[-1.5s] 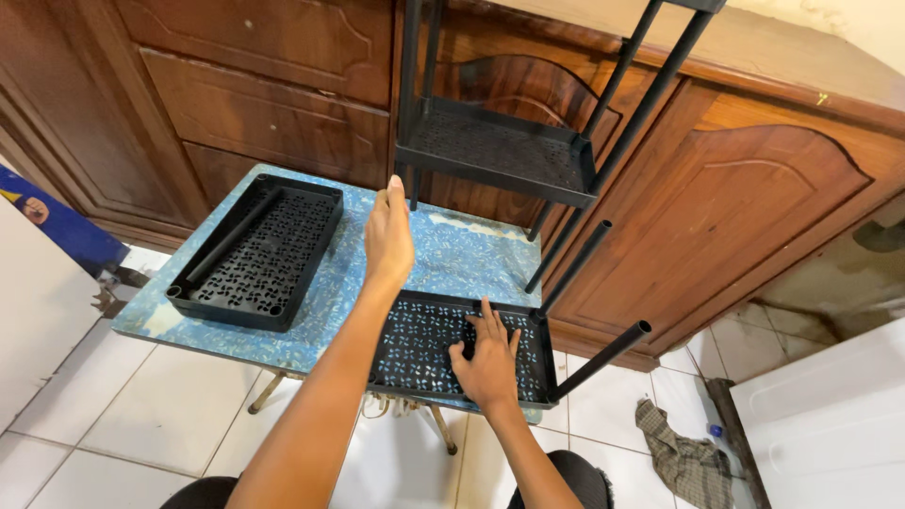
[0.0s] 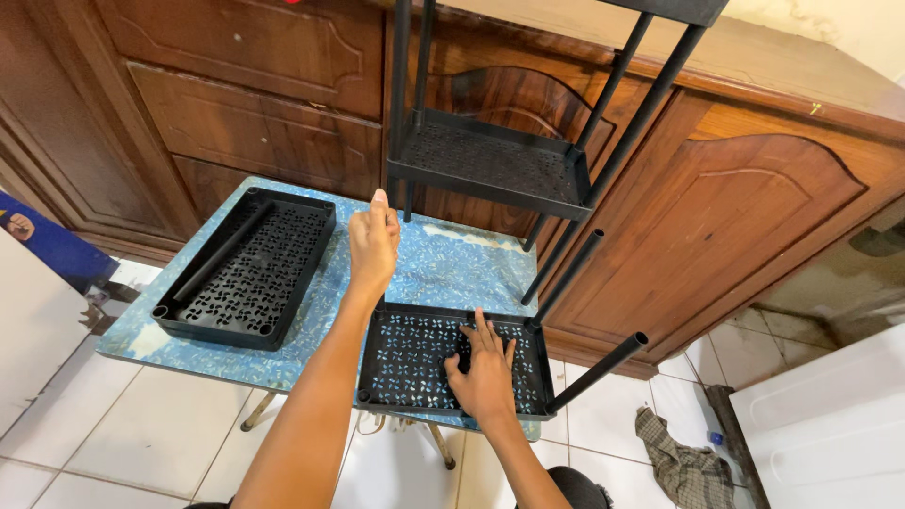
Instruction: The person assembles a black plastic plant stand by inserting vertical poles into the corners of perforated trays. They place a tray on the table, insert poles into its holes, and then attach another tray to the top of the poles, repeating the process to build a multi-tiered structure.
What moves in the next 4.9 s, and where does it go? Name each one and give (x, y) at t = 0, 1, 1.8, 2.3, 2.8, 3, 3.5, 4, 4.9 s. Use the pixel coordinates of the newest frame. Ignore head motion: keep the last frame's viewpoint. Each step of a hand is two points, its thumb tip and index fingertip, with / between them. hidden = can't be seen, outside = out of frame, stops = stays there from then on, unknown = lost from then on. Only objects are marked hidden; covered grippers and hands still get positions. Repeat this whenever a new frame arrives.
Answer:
left hand: (375, 191)/(381, 241) (385, 188)/(394, 240) (375, 188)/(378, 234) (373, 198)/(384, 236) (380, 202)/(391, 243) (380, 201)/(390, 248) (380, 203)/(384, 248) (377, 201)/(372, 244) (384, 207)/(403, 241)

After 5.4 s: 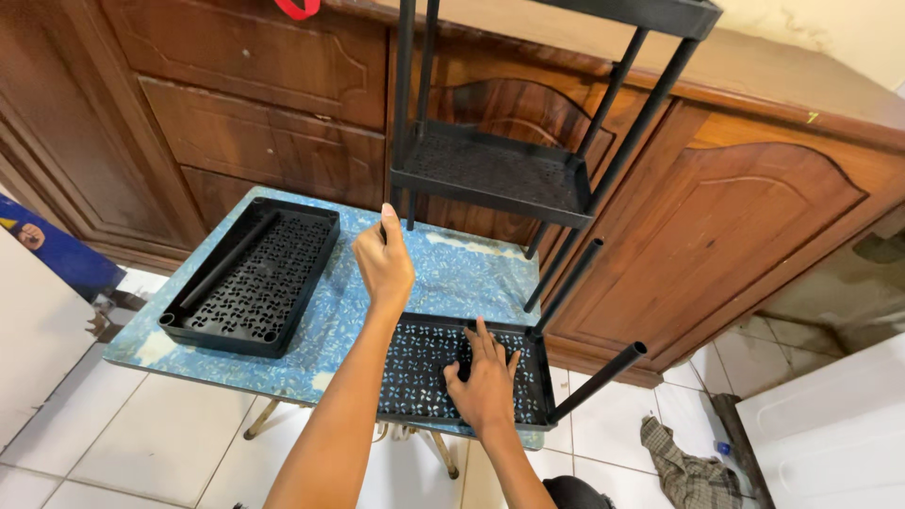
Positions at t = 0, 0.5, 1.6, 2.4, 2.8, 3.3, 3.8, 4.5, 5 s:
left hand: (387, 205)/(391, 251) (386, 195)/(388, 242) (396, 188)/(390, 237) (383, 193)/(397, 233) (387, 194)/(396, 231) (400, 250)/(395, 260) (371, 349)/(368, 309) (373, 341)/(374, 303) (374, 340)/(375, 302)
right hand: (455, 365)/(471, 329) (456, 359)/(470, 328) (458, 359)/(470, 331) (454, 360)/(469, 328) (451, 360)/(470, 324) (450, 360)/(467, 326) (450, 361)/(466, 329) (394, 210)/(379, 199) (388, 193)/(389, 226)

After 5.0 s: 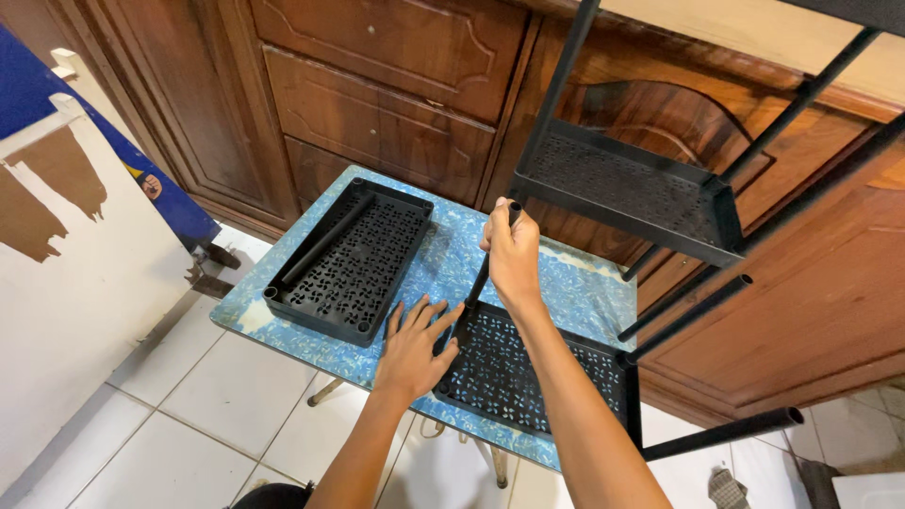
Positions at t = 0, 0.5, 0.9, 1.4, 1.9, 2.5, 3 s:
left hand: (454, 343)/(460, 305) (453, 344)/(459, 306) (452, 343)/(459, 305) (453, 343)/(458, 305) (445, 334)/(447, 305) (359, 302)/(361, 269) (325, 288)/(302, 245)
right hand: (501, 198)/(495, 232) (487, 198)/(497, 236) (490, 206)/(493, 233) (486, 356)/(499, 320) (481, 368)/(481, 350) (381, 316)/(379, 281) (379, 313)/(387, 282)

